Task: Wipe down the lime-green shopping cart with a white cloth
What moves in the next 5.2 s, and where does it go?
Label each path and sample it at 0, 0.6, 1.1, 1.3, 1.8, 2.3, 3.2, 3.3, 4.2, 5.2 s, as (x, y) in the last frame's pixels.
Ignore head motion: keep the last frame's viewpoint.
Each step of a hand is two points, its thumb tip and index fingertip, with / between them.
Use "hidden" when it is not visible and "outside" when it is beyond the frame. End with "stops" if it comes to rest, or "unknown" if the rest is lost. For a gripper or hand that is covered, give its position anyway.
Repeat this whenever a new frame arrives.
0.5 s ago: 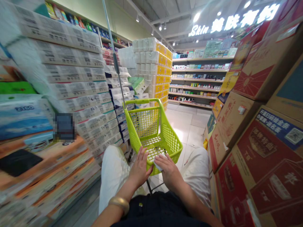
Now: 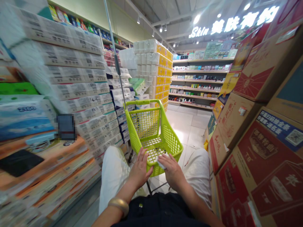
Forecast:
white cloth: (160, 163) (173, 155) (170, 157) (161, 162) (162, 162) (164, 162) (171, 159) (170, 160) (165, 161) (168, 158)
left hand: (150, 165)/(151, 155) (150, 166)/(150, 155) (150, 166)/(150, 155) (150, 166)/(150, 155) (149, 166)/(150, 156) (149, 167)/(150, 156) (150, 166)/(150, 158) (149, 166)/(149, 157) (152, 167)/(155, 150) (153, 164)/(151, 164)
right hand: (168, 168)/(157, 160) (175, 162)/(166, 153) (173, 163)/(164, 154) (168, 168)/(158, 159) (168, 167)/(158, 159) (169, 167)/(159, 158) (176, 163)/(167, 156) (175, 165)/(166, 156) (169, 167)/(160, 159) (171, 163)/(162, 159)

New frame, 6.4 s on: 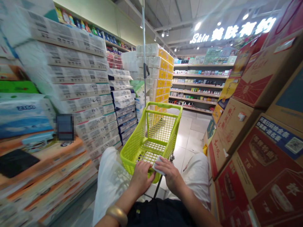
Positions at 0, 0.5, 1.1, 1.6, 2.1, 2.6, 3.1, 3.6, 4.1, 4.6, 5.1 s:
white cloth: (159, 165) (161, 159) (162, 156) (161, 157) (160, 158) (159, 160) (157, 163) (156, 165) (157, 163) (159, 159) (161, 155)
left hand: (153, 171)/(153, 171) (153, 171)/(152, 171) (153, 172)/(151, 172) (152, 173)/(151, 172) (152, 173)/(151, 172) (152, 173)/(151, 172) (152, 172)/(150, 172) (151, 172)/(150, 172) (150, 174)/(150, 172) stops
right hand: (163, 169)/(154, 166) (163, 165)/(154, 162) (166, 161)/(157, 158) (165, 163)/(155, 159) (163, 165)/(154, 162) (162, 166)/(153, 162) (161, 168)/(152, 165) (159, 170)/(151, 167) (159, 168)/(152, 165) (162, 164)/(153, 162) (164, 161)/(155, 158)

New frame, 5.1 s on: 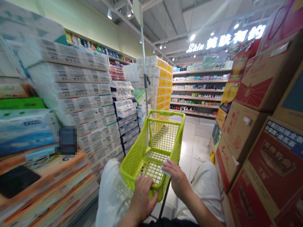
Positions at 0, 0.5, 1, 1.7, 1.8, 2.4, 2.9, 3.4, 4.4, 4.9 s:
lime-green shopping cart: (156, 151) (155, 151) (155, 151) (154, 152) (154, 152) (155, 154) (159, 154) (162, 154) stops
white cloth: (166, 166) (165, 167) (166, 166) (163, 173) (163, 171) (164, 171) (159, 175) (157, 176) (169, 167) (169, 167)
left hand: (154, 191)/(154, 189) (153, 191)/(154, 188) (152, 192)/(154, 189) (151, 194)/(153, 191) (151, 194)/(153, 191) (152, 192)/(148, 195) (143, 186)/(141, 194) (151, 188)/(152, 173) (153, 191)/(153, 190) (153, 191)/(153, 190)
right hand: (170, 173)/(160, 171) (169, 173)/(159, 171) (169, 170)/(160, 170) (167, 177)/(157, 175) (167, 176)/(158, 175) (167, 176)/(157, 172) (162, 180)/(152, 176) (161, 181)/(152, 176) (172, 175)/(161, 168) (172, 175)/(161, 167)

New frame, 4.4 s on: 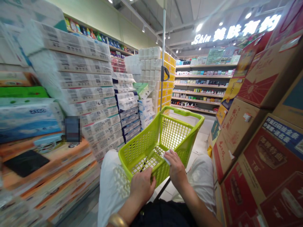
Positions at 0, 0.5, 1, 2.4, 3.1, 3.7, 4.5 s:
white cloth: (167, 156) (167, 157) (159, 165) (165, 158) (160, 164) (166, 157) (167, 157)
right hand: (170, 164)/(160, 157) (170, 164)/(160, 157) (164, 169)/(154, 163) (168, 166)/(158, 159) (165, 168)/(155, 163) (169, 166)/(159, 160) (171, 166)/(160, 159)

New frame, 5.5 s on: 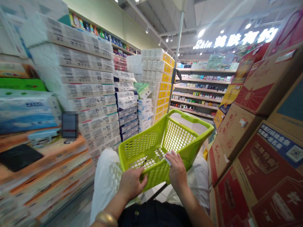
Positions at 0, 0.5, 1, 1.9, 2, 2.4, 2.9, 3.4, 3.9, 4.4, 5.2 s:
white cloth: (169, 158) (165, 157) (166, 158) (169, 156) (162, 160) (169, 156) (163, 159) (161, 160) (163, 159) (167, 157) (162, 159)
left hand: (145, 175)/(143, 176) (143, 171)/(142, 169) (151, 176)/(153, 164) stops

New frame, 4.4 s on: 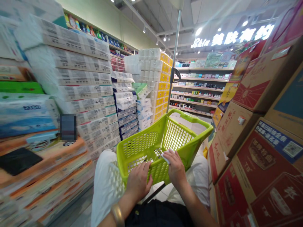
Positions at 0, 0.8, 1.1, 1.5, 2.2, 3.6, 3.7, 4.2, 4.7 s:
white cloth: (166, 156) (162, 158) (164, 157) (165, 157) (164, 158) (163, 157) (157, 161) (160, 160) (166, 156)
right hand: (171, 163)/(162, 156) (168, 164)/(158, 157) (170, 163)/(160, 156) (169, 163)/(160, 156) (168, 164)/(158, 157) (167, 165)/(158, 157) (165, 166)/(155, 160) (166, 167)/(155, 159) (169, 164)/(160, 156)

